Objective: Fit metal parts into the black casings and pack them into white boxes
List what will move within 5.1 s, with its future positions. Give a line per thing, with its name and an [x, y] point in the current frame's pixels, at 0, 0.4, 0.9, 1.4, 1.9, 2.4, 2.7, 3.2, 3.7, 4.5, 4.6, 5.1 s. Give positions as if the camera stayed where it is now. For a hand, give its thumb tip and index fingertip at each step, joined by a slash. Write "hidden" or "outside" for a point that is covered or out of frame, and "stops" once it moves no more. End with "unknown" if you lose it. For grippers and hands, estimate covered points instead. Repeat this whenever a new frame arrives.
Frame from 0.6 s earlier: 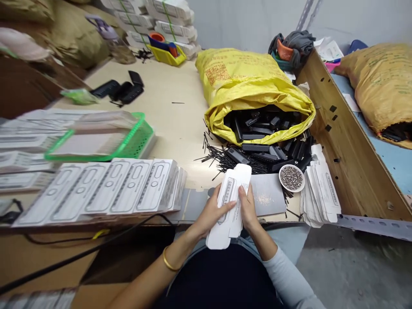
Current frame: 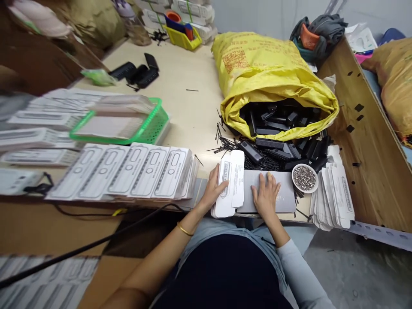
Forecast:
single white printed box: hidden hidden [229, 180] [246, 189] [251, 200] [253, 196] [251, 197] [244, 208] [237, 166] [240, 167] [244, 163] [268, 171]
black plastic casing: hidden hidden hidden hidden hidden hidden hidden hidden hidden [246, 152] [250, 152] [277, 165]
left hand: [230, 180]/[221, 163] [231, 182]/[216, 157] [233, 182]/[235, 162] [256, 174]/[257, 164] [262, 179]/[246, 159] [263, 181]/[247, 155] [262, 182]/[246, 155] [259, 180]/[244, 158] [247, 172]/[234, 155] [249, 166]/[243, 151] [250, 166]/[246, 149] [266, 179]/[273, 153]
right hand: [255, 185]/[259, 174] [252, 169]/[248, 161] [241, 164]/[243, 157] [270, 158]/[269, 156] [266, 167]/[267, 164] [267, 164]/[264, 166] [271, 171]/[264, 171] [265, 177]/[260, 176] [254, 159]/[252, 150] [264, 163]/[262, 163] [264, 162]/[262, 164] [301, 169]/[292, 175]

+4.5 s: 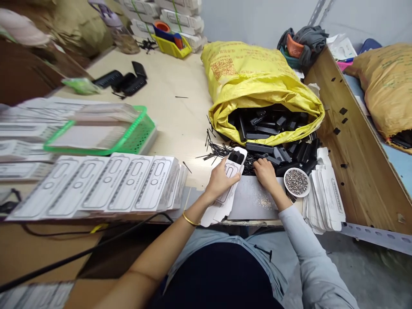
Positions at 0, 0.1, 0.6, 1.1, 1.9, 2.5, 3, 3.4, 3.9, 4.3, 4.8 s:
single white printed box: [230, 173] [234, 170] [259, 178] [272, 185] [267, 186] [270, 181] [270, 181] [272, 183] [275, 184] [272, 182] [276, 183]
black plastic casing: [236, 158] [239, 158] [266, 171] hidden hidden hidden hidden hidden hidden hidden [271, 179]
left hand: [238, 172]/[233, 157] [240, 172]/[235, 155] [256, 185]/[261, 158] [269, 192]/[271, 176] [275, 194]/[269, 168] [275, 192]/[269, 165] [276, 192]/[269, 166] [274, 191]/[269, 167] stops
right hand: [256, 168]/[253, 168] [255, 167]/[253, 169] [289, 174]/[281, 180] [275, 177]/[280, 167] [272, 187]/[272, 177] [277, 184]/[273, 176] [278, 188]/[271, 180] [291, 189]/[283, 174] [275, 177]/[270, 172] [276, 172]/[269, 169] [299, 175]/[290, 171]

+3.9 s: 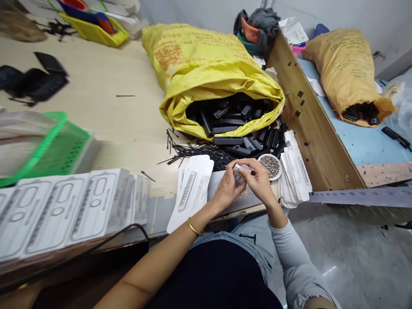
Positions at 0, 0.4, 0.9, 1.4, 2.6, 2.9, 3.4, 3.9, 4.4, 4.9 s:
single white printed box: [240, 175] [236, 173] [240, 173] [231, 173] [229, 180] stops
bunch of flat white boxes: [296, 168] [296, 168] [296, 168] [296, 170] [251, 210] [236, 222] [230, 180] [229, 179] [227, 182] [234, 208]
left hand: [245, 181]/[238, 161] [245, 182]/[238, 160] [245, 182]/[237, 162] [238, 178]/[232, 163] [251, 201]/[253, 184] [235, 216]/[242, 194] [226, 173]/[225, 163] [225, 170]/[225, 162] [226, 174]/[226, 163] [234, 202]/[240, 180]
right hand: [241, 168]/[236, 164] [242, 163]/[236, 161] [264, 162]/[256, 159] [291, 176]/[308, 164] [278, 188]/[280, 174] [261, 186]/[259, 173] [261, 185]/[259, 181] [240, 221]/[241, 208] [245, 202]/[242, 201] [254, 178]/[256, 166]

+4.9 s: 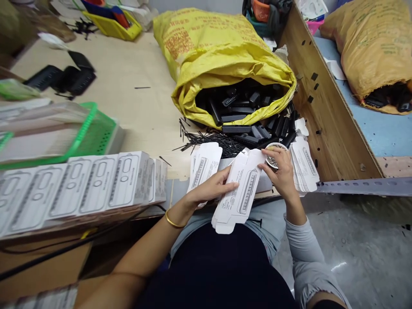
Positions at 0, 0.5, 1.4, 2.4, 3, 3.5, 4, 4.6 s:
bunch of flat white boxes: [239, 190] [239, 192] [241, 207] [243, 201] [243, 203] [245, 204] [249, 203] [240, 202]
left hand: [240, 185]/[246, 166] [241, 188]/[244, 169] [245, 200]/[246, 181] [244, 204]/[244, 181] [246, 204]/[248, 184] [245, 206]/[247, 186] [248, 209]/[248, 188] [233, 180]/[244, 185]
right hand: [260, 164]/[262, 151] [256, 167]/[259, 157] [267, 171]/[269, 165] [267, 173]/[267, 171] [264, 169]/[269, 182] [269, 170]/[270, 175] [277, 177]/[268, 177] [265, 190]/[266, 182]

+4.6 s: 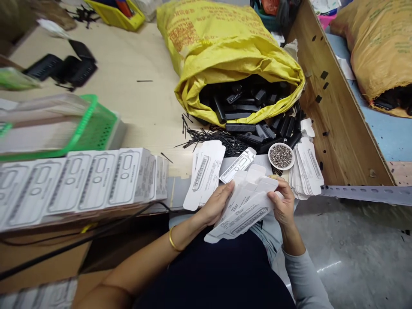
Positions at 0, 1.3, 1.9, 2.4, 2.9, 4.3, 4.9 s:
bunch of flat white boxes: [243, 205] [248, 207] [252, 195] [270, 194] [268, 185] [249, 178] [248, 182]
thick stack of flat white boxes: [307, 167] [307, 167] [309, 166] [309, 166] [307, 166] [272, 174] [271, 179]
thin stack of flat white boxes: hidden hidden hidden hidden hidden [315, 165] [299, 170]
left hand: [236, 181]/[247, 186] [250, 207]/[252, 189] [263, 184]/[255, 174] [278, 180]/[276, 179] [275, 172]/[270, 170] [246, 167]/[255, 168] [246, 172]/[255, 173]
right hand: [269, 192]/[271, 184] [270, 195]/[269, 188] [307, 163]/[320, 158] [305, 167]/[315, 165] [302, 169]/[314, 167] [292, 170]/[290, 162] [294, 170]/[301, 170]

